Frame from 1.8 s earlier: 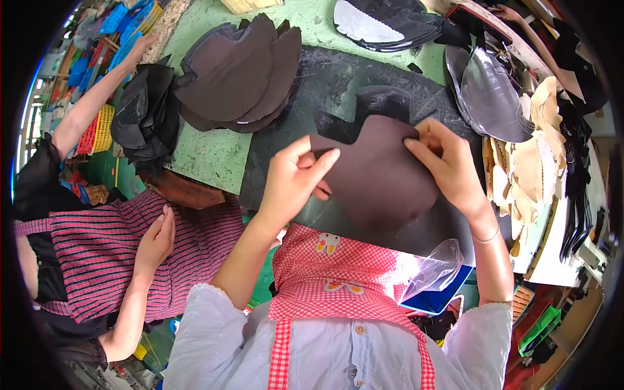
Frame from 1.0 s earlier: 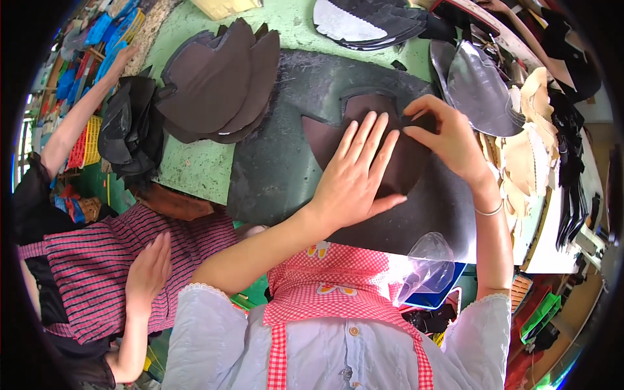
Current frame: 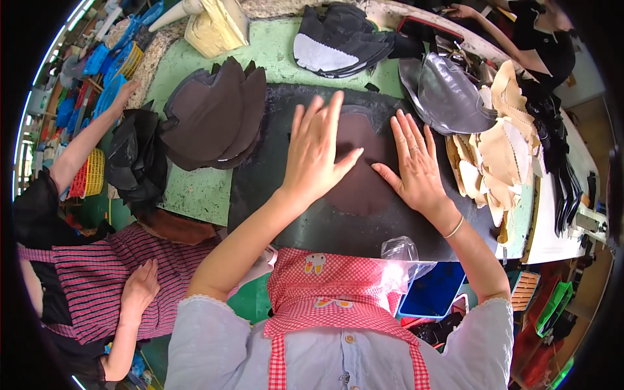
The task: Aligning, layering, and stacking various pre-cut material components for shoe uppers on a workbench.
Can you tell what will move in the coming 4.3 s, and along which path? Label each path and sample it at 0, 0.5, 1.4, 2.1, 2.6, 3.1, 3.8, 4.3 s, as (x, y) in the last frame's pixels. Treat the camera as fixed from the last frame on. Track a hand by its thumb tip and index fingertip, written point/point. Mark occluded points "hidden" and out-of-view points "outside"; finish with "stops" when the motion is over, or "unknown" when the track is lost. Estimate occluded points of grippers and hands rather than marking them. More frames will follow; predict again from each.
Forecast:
brown fabric lining piece: (450, 93) (444, 87) (395, 127) (399, 140) (399, 163) (402, 170) (371, 169) (381, 173)
clear plastic backing film: (450, 93) (444, 87) (396, 127) (400, 139) (400, 156) (405, 161) (388, 169) (452, 170)
left hand: (356, 145)/(340, 96) (307, 78)/(298, 35) (387, 162)/(382, 178) (388, 175)/(379, 172) (386, 178)/(376, 183) (384, 181)/(381, 197) (375, 176)/(376, 161) (333, 125)/(361, 122)
right hand: (376, 165)/(396, 118) (436, 117)/(439, 110) (391, 161)/(388, 156) (391, 170)/(394, 162) (389, 171)/(391, 166) (405, 171)/(402, 169) (401, 151)/(411, 151) (487, 148)/(470, 141)

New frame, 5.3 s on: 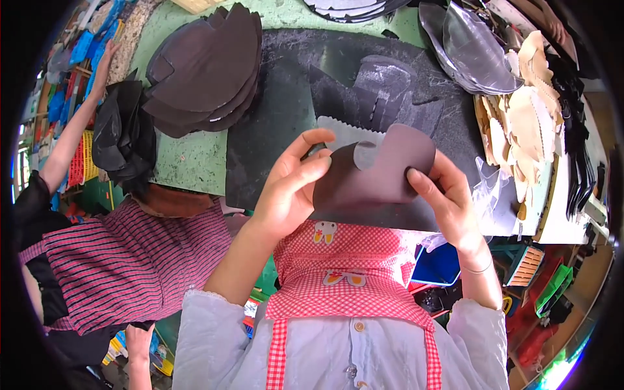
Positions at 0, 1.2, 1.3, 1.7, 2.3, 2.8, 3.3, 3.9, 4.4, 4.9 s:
brown fabric lining piece: (378, 175) (378, 127) (374, 122) (381, 127) (298, 99) (191, 70) stops
black shoe upper with white toe patch: (372, 105) (372, 105) (372, 105) (372, 105) (283, 26) (178, 37) (178, 37) hidden hidden hidden
brown fabric lining piece: (475, 51) (475, 51) (475, 51) (475, 51) (475, 51) (475, 51) (466, 39) (470, 42) (431, 96) (443, 125)
black shoe upper with white toe patch: (351, 6) (351, 6) (351, 6) (351, 6) (351, 6) (351, 6) outside outside (347, 117) (347, 117)
clear plastic backing film: (475, 51) (475, 51) (475, 51) (475, 51) (475, 51) (475, 51) (467, 39) (470, 42) (431, 97) (442, 125)
left hand: (321, 163)/(328, 142) (406, 171)/(411, 110) (401, 191)/(423, 141) (378, 126)/(388, 73) (245, 62)/(230, 28) (338, 14)/outside (349, 27)/(361, 8) outside (412, 137)/(408, 143) (410, 148)/(408, 159)
right hand: (411, 178)/(400, 155) (426, 118)/(434, 99) (430, 118)/(441, 98) (381, 180)/(403, 114) (420, 153)/(412, 137) (455, 78)/(456, 71) (462, 75)/(464, 71) (459, 72)/(460, 73) (425, 133)/(419, 122) (429, 156)/(420, 137)

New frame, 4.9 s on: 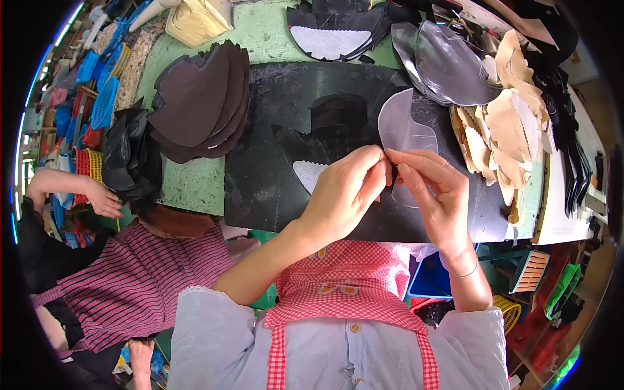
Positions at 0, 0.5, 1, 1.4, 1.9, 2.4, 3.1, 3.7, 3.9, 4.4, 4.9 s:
brown fabric lining piece: (408, 141) (411, 140) (413, 143) (413, 154) (425, 173) (348, 161) (293, 158) (307, 166) (363, 194) (358, 217) (337, 164)
clear plastic backing film: (408, 141) (411, 140) (413, 143) (409, 159) (423, 176) (360, 141) (438, 300) (407, 283) (407, 283) hidden hidden
left hand: (385, 165)/(385, 175) (385, 167)/(384, 177) (385, 171)/(385, 180) (380, 174)/(373, 188) (399, 170)/(395, 180) (341, 135)/(352, 138) (270, 109)/(287, 124) (293, 134)/(288, 153) (369, 248)/(355, 239) (308, 196)/(313, 196) (289, 143)/(280, 133)
right hand: (403, 171)/(393, 154) (403, 176)/(397, 160) (405, 177)/(400, 160) (413, 160)/(410, 158) (429, 124)/(434, 146) (380, 133)/(390, 112) (428, 278)/(412, 268) (378, 208)/(357, 233) (417, 146)/(362, 167) (388, 189)/(390, 184) (368, 133)/(378, 128)

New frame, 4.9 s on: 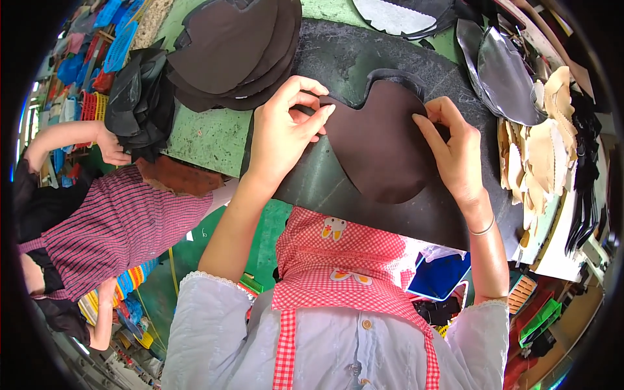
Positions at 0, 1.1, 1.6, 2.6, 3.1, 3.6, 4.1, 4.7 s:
brown fabric lining piece: (378, 144) (399, 136) (399, 136) hidden hidden hidden hidden hidden
brown fabric lining piece: (505, 76) (505, 76) (505, 76) (501, 66) (501, 68) (496, 66) (498, 66) (502, 66)
black shoe upper with white toe patch: (402, 12) (402, 12) (402, 12) outside (395, 1) (355, 141) stops
clear plastic backing film: (505, 76) (505, 76) (505, 76) (501, 66) (501, 68) (496, 66) (498, 66) (502, 66)
left hand: (331, 109)/(323, 96) (392, 149)/(410, 96) (377, 128)/(385, 75) (411, 43)/(406, 5) (406, 52)/(406, 40) (409, 194)/(411, 139) unknown
right hand: (419, 120)/(431, 117) (378, 205)/(403, 134) (356, 282)/(343, 251) (494, 97)/(498, 89) (501, 91)/(500, 92) (498, 87)/(498, 88) (496, 83)/(498, 86) (496, 83)/(498, 89)

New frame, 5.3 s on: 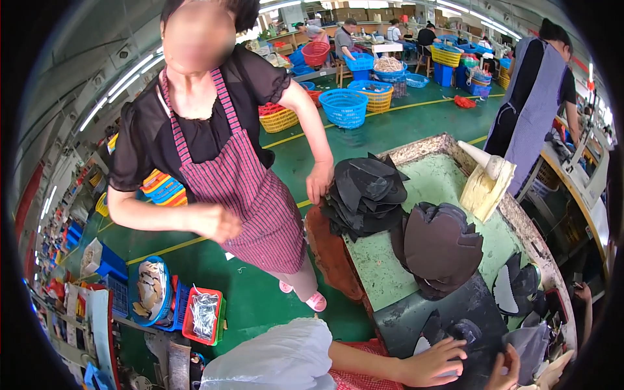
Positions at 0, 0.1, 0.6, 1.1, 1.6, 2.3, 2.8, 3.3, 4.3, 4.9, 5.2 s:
brown fabric lining piece: (525, 349) (495, 349) (480, 359) (480, 365) (471, 371) (461, 354) (453, 363) (424, 327) (431, 359) (432, 352) (437, 355)
clear plastic backing film: (525, 349) (496, 350) (480, 359) (479, 364) (470, 371) (482, 351) (468, 366) outside outside stops
left hand: (449, 381)/(459, 366) (464, 370)/(458, 367) (460, 369)/(454, 366) (453, 378)/(446, 374) (460, 378)/(453, 383) (478, 341)/(473, 350) (487, 340)/(475, 349) (463, 279)/(466, 288) (424, 335)/(422, 335) (426, 324)/(422, 318) (447, 369)/(468, 341)
right hand: (501, 355)/(506, 350) (481, 358)/(486, 352) (467, 373)/(468, 366) (464, 377)/(461, 378) (470, 376)/(465, 378) (465, 374)/(502, 344) (480, 350)/(476, 359) outside (460, 362)/(464, 363) (459, 355)/(465, 354) (467, 360)/(472, 361)

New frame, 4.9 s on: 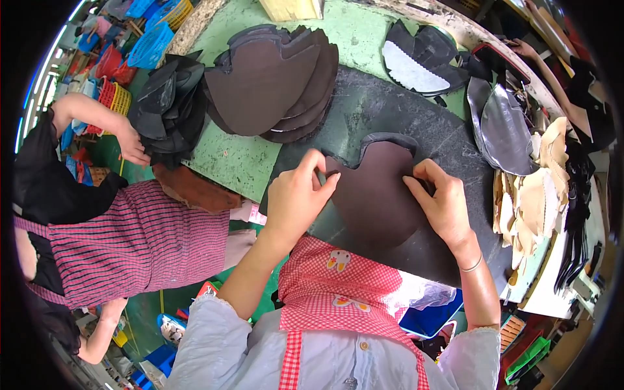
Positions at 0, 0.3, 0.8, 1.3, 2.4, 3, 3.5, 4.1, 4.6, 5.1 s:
brown fabric lining piece: (375, 193) (384, 194) (268, 79) stops
black shoe upper with white toe patch: (421, 60) (421, 60) (421, 60) (421, 60) (428, 61) (423, 56) (447, 131) (425, 175) stops
brown lining piece with glossy film: (505, 129) (505, 129) (505, 129) (505, 129) (501, 124) (505, 124) (504, 132) (471, 165) (483, 167) (485, 182)
left hand: (331, 175)/(318, 173) (408, 207)/(405, 160) (386, 234)/(408, 209) (380, 170)/(365, 113) (409, 96)/(421, 65) (411, 87)/(415, 53) (412, 167)/(445, 167) (437, 195)/(425, 202) (435, 204)/(426, 219) (447, 209)/(440, 205)
right hand: (409, 182)/(418, 177) (427, 180)/(435, 178) (396, 217)/(413, 182) (358, 266)/(369, 210) (492, 151)/(489, 146) (491, 142)/(490, 140) (493, 148)/(492, 147) (452, 208)/(451, 193) (465, 202)/(462, 197) (456, 217)/(456, 204)

